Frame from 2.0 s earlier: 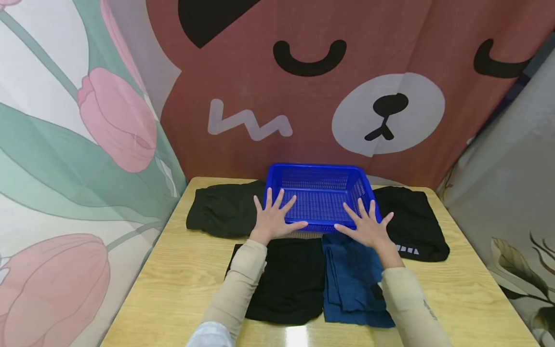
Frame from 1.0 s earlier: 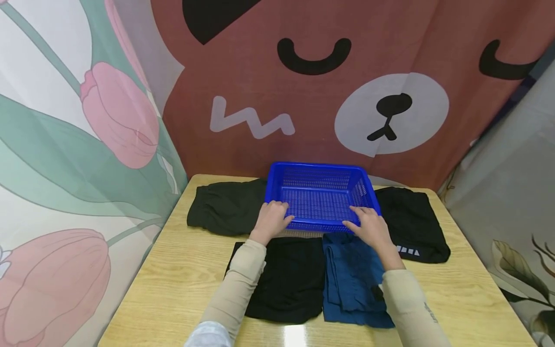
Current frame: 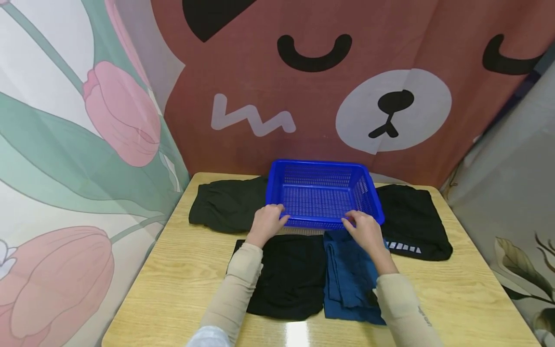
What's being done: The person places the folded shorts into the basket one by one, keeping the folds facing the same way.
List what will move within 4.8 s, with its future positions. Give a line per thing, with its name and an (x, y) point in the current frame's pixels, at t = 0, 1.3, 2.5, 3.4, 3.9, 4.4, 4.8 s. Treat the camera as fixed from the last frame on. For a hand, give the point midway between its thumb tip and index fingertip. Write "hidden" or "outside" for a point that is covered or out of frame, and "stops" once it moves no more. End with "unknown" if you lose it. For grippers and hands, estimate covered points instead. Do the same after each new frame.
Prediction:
left hand: (288, 214) (277, 231) (251, 226) (233, 225) (225, 225) (224, 223) (223, 221)
right hand: (347, 218) (322, 236) (300, 241) (297, 246) stops

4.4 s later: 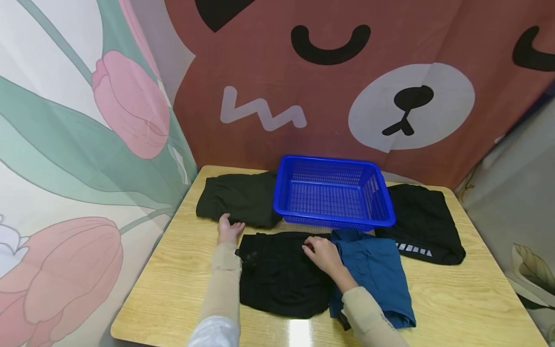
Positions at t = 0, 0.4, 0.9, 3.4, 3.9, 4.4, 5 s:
folded dark olive shorts: (238, 199) (238, 197) (238, 195) hidden (240, 192) (234, 179) (238, 175)
left hand: (231, 218) (229, 215) (230, 205) unknown

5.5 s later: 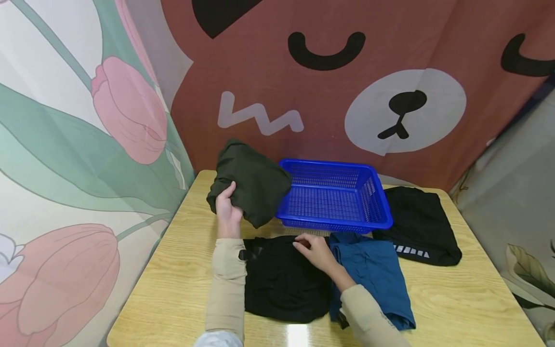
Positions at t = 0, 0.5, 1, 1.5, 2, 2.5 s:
folded dark olive shorts: (251, 182) (265, 185) (290, 194) (306, 201) (313, 203) (316, 199)
left hand: (235, 179) (248, 182) (272, 190) (288, 198) (284, 200) (284, 203)
right hand: (297, 243) (299, 227) (313, 211) (329, 209) (331, 197) (330, 189)

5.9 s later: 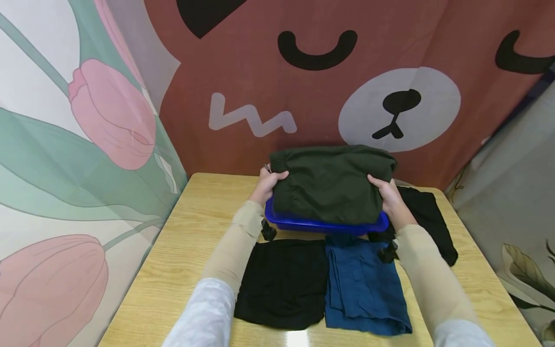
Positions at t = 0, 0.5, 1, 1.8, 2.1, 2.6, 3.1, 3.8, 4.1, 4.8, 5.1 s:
folded dark olive shorts: (330, 184) (328, 185) (327, 191) (324, 190) (324, 194) (325, 196) (325, 198) stops
left hand: (290, 168) (289, 170) (288, 177) (286, 177) (286, 180) (288, 184) stops
right hand: (371, 171) (367, 176) (363, 182) (360, 183) (361, 189) (359, 193) (356, 194) (357, 194) (357, 195) (360, 191) (338, 195)

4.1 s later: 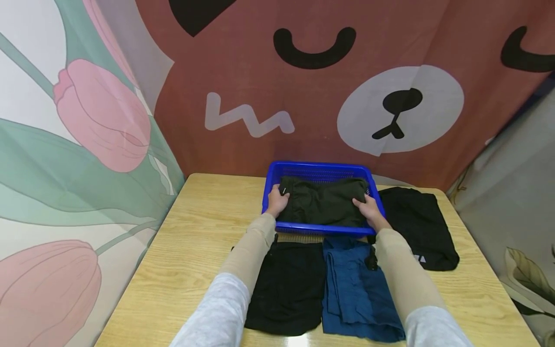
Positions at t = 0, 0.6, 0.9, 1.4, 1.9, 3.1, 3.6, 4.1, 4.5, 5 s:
right hand: (357, 197) (359, 192) (337, 196) (339, 205) (342, 210) (341, 206) (339, 204) (338, 204) (334, 206) (334, 212)

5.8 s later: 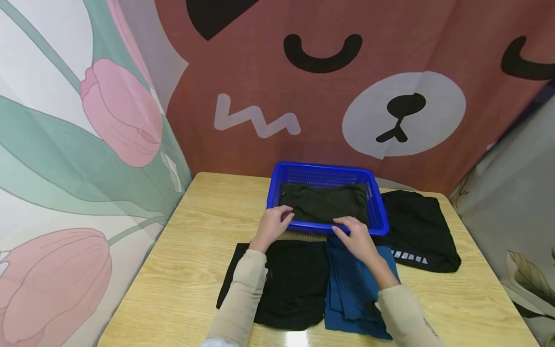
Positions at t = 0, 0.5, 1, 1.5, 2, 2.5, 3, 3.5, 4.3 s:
left hand: (296, 212) (292, 220) (283, 228) (275, 234) (269, 235) (267, 242) (263, 242) (256, 245) (248, 255)
right hand: (335, 225) (332, 235) (326, 242) (322, 251) (318, 256) stops

